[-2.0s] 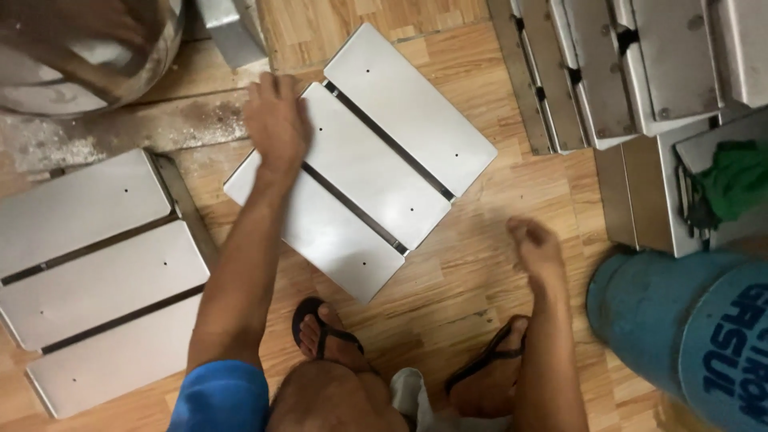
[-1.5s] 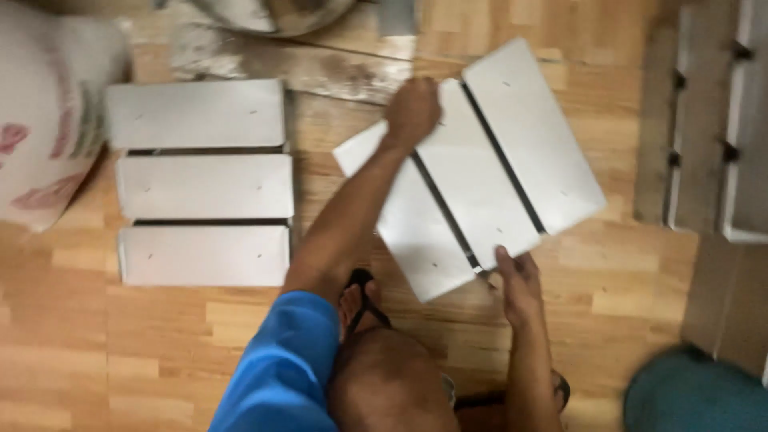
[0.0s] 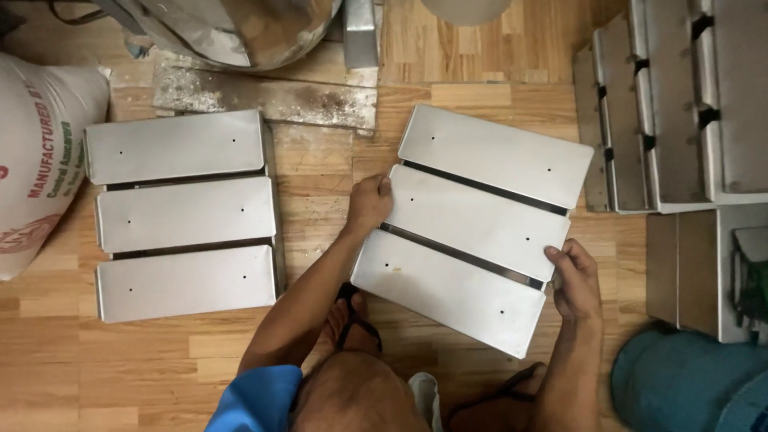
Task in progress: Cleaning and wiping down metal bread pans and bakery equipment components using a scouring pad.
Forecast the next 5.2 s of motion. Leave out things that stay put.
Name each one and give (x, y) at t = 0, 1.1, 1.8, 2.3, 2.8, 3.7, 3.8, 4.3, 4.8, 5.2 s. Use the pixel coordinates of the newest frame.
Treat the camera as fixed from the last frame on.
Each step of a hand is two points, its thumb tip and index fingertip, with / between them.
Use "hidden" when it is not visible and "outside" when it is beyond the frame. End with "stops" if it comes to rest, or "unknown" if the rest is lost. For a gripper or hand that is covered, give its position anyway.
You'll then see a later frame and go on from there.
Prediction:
triple metal bread pan with lids: (474, 228) (430, 187) (422, 189) (422, 189) (426, 192) (429, 190) (430, 184) (429, 188) (429, 179) (431, 166)
green cleaning cloth: (755, 292) (755, 292) (755, 292) (639, 215) (479, 108) (452, 131) (440, 140) (451, 120) (486, 131) (473, 193)
small lump of dough: hidden (639, 236) (384, 157) (363, 163) (396, 172) (400, 177) (401, 171) (404, 176) stops
left hand: (384, 179)/(391, 190) (418, 228)/(398, 163) (404, 170)/(406, 137) (397, 170)/(393, 136) (418, 164)/(418, 119) (423, 166)/(413, 125) (424, 167)/(415, 123) (424, 167)/(418, 127) (430, 165)/(423, 125) (431, 164)/(422, 125)
right hand: (548, 249)/(554, 259) (661, 207)/(651, 208) outside (651, 279)/(684, 279) (460, 109)/(489, 92) (433, 147)/(441, 125) (429, 147)/(429, 137) (443, 120)/(443, 114) (461, 146)/(460, 139) (450, 202)/(449, 196)

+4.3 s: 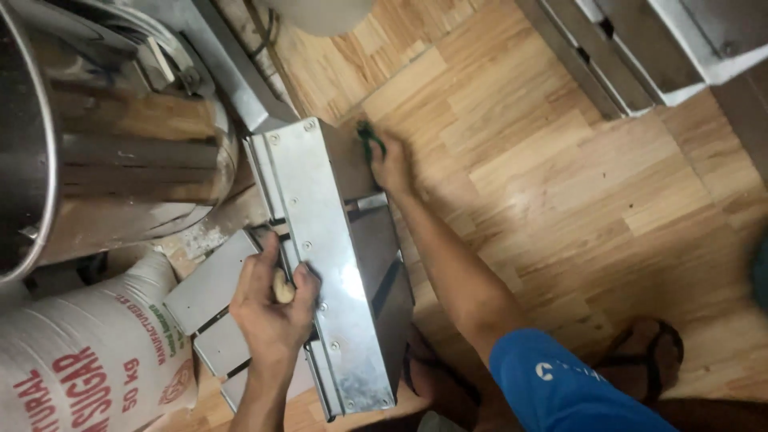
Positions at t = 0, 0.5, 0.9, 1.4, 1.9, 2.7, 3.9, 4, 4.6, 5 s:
triple metal bread pan with lids: (332, 264) (325, 259) (319, 248) (319, 246) (324, 261) (330, 279) (330, 281) (331, 287) (327, 269) (321, 268)
green cleaning cloth: (367, 142) (357, 176) (365, 249) (372, 272) (390, 323) (400, 305) (397, 316) (391, 341) (339, 195) (396, 323)
right hand: (370, 138)/(367, 132) (360, 188)/(356, 182) (371, 254)/(369, 246) (365, 278)/(357, 275) (387, 342)/(380, 323) (407, 307)/(401, 302) (393, 303)/(393, 300) (386, 334)/(389, 340) (343, 165)/(351, 140) (405, 323)/(399, 309)

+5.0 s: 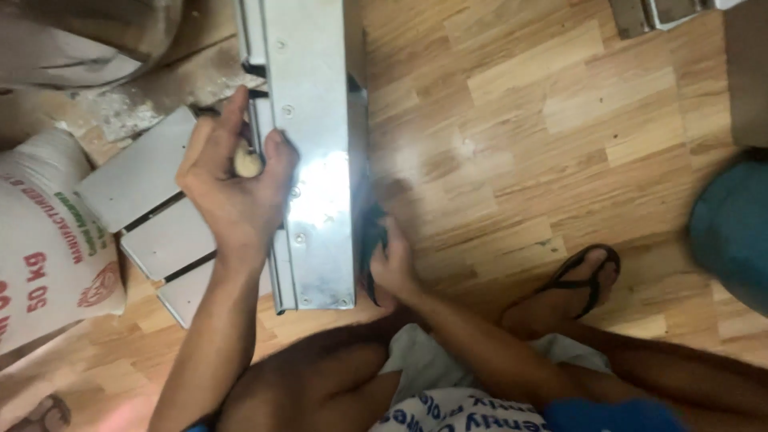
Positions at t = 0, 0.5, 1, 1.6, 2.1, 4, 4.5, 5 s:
triple metal bread pan with lids: (312, 150) (325, 127) (325, 122) (318, 151) (263, 176) (242, 207) (129, 265) (122, 154)
green cleaning cloth: (373, 238) (379, 142) (375, 137) (412, 132) (358, 203) (418, 160) (253, 241) (355, 159)
small lump of dough: (247, 161) (256, 162) (256, 163) (261, 168) (254, 157) (156, 283) (94, 309) (63, 281)
left hand: (278, 138)/(248, 94) (281, 136)/(251, 91) (281, 134)/(252, 89) (294, 139)/(261, 96) (274, 138)/(240, 97) (171, 273)/(173, 265) (107, 298)/(106, 291) (76, 244)/(77, 237)
right hand: (386, 237)/(381, 221) (377, 146)/(375, 149) (378, 116)/(376, 107) (430, 87)/(423, 79) (308, 179)/(341, 151) (383, 131)/(375, 118) (190, 215)/(211, 209) (327, 178)/(329, 161)

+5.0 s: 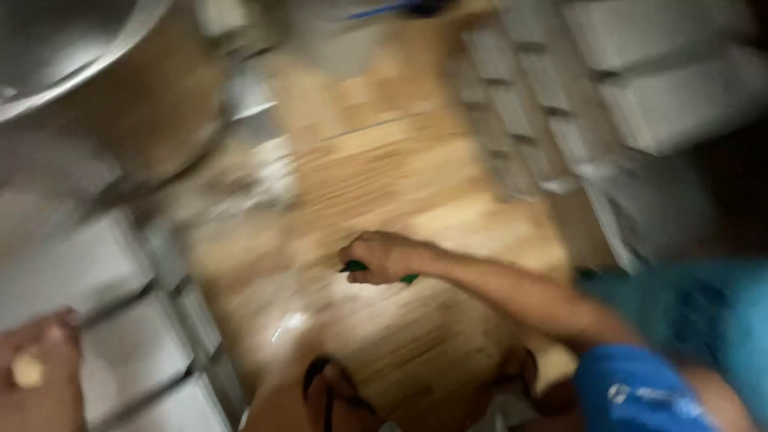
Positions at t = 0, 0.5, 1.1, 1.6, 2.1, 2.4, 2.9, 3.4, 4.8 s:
triple metal bread pan with lids: (672, 72) (672, 72) (695, 70) (655, 38) (637, 82) (688, 96) (643, 149) (449, 296) (419, 225)
green cleaning cloth: (374, 270) outside (726, 170) (683, 156) (733, 176) (658, 263) (702, 298) (573, 279) (357, 276)
small lump of dough: (26, 370) (483, 146) (566, 40) (558, 47) (549, 54) (543, 59) hidden hidden hidden
left hand: (73, 322)/(70, 314) (509, 149)/(512, 146) outside (555, 6)/(538, 7) (569, 44)/(549, 52) (588, 14)/(570, 41) (520, 150)/(509, 110) (398, 413)/(380, 385) (389, 332)/(359, 317)
right hand: (350, 282)/(349, 270) outside outside (735, 118)/(738, 123) outside (737, 196)/(702, 206) (717, 233)/(712, 206) (540, 272)/(517, 239) (365, 280)/(356, 253)

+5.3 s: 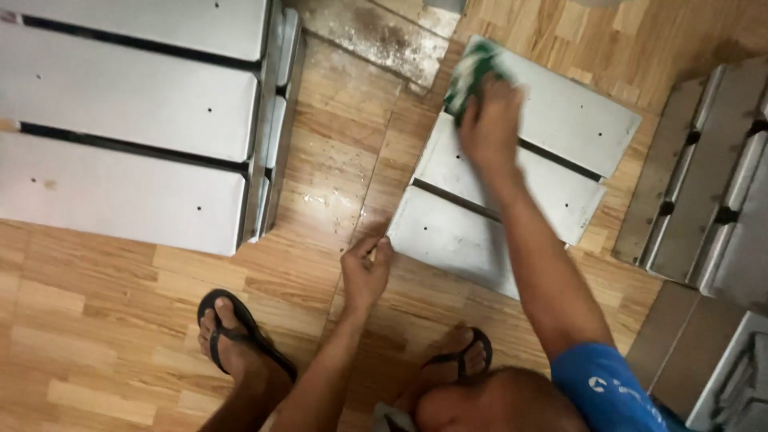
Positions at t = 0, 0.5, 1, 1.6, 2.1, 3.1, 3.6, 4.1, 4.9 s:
green cleaning cloth: (473, 78) (453, 104) (428, 161) (382, 254) (432, 167) (572, 86) (606, 117) (635, 136) (552, 247)
small lump of dough: (372, 254) (371, 266) (370, 276) (363, 290) (362, 231) (371, 229) hidden hidden hidden
left hand: (385, 241)/(393, 246) (381, 245)/(389, 237) (361, 248)/(379, 238) (336, 246)/(366, 227) (381, 220)/(379, 228) (386, 216)/(377, 240) (383, 219)/(376, 236) (387, 217)/(377, 237) (391, 221)/(382, 237)
right hand: (468, 111)/(480, 90) (446, 138)/(453, 127) (419, 192)/(422, 178) (393, 257)/(392, 250) (435, 208)/(431, 200) (550, 132)/(545, 119) (583, 142)/(584, 129) (639, 148)/(638, 129) (552, 266)/(547, 267)

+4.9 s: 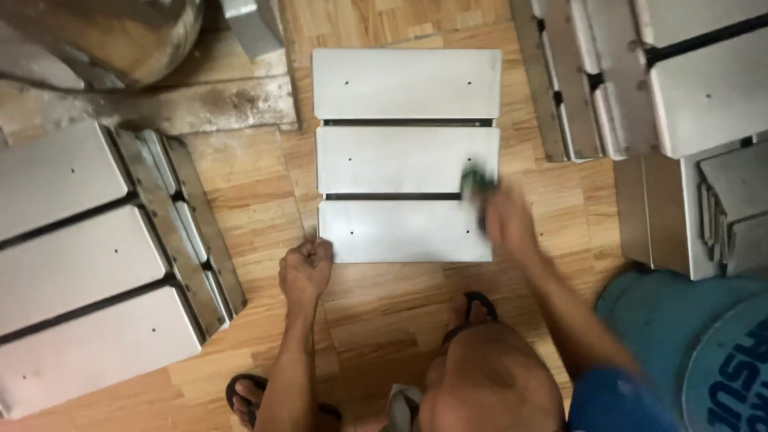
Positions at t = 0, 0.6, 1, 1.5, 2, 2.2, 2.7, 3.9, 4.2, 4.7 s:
green cleaning cloth: (476, 186) (367, 146) (358, 62) (327, 72) (330, 219) (327, 120) (332, 190) (391, 122) (395, 200) (647, 203)
small lump of dough: hidden hidden hidden hidden hidden (322, 287) (322, 293) (269, 283) (335, 266) (426, 260)
left hand: (323, 246)/(326, 262) (320, 243)/(324, 261) (311, 241)/(318, 256) (312, 250)/(318, 264) (317, 258)/(323, 262) (313, 266)/(318, 263) (306, 272)/(325, 261) (278, 272)/(280, 262) (356, 248)/(323, 203) (454, 249)/(449, 254)
right hand: (485, 203)/(483, 206) (386, 184)/(385, 173) (365, 78)/(354, 55) (344, 96)/(338, 83) (334, 195)/(333, 189) (332, 154)/(325, 132) (330, 221)/(327, 206) (390, 161)/(382, 156) (406, 189)/(392, 178) (696, 223)/(704, 203)

